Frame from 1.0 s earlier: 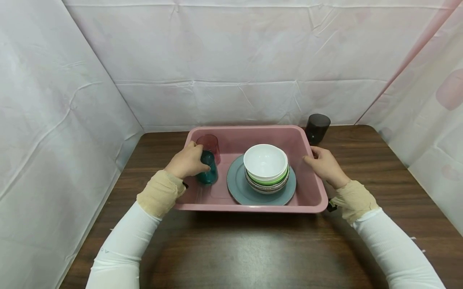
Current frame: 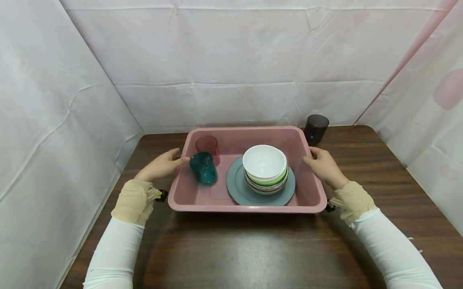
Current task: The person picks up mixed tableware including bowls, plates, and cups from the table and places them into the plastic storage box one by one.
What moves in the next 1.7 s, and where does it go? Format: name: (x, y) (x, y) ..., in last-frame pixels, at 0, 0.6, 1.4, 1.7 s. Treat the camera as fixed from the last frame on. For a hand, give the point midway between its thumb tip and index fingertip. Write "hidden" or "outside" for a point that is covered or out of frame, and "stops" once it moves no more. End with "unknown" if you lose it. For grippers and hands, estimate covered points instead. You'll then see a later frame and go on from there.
right hand: (304, 153) (304, 152) (315, 132) (325, 119)

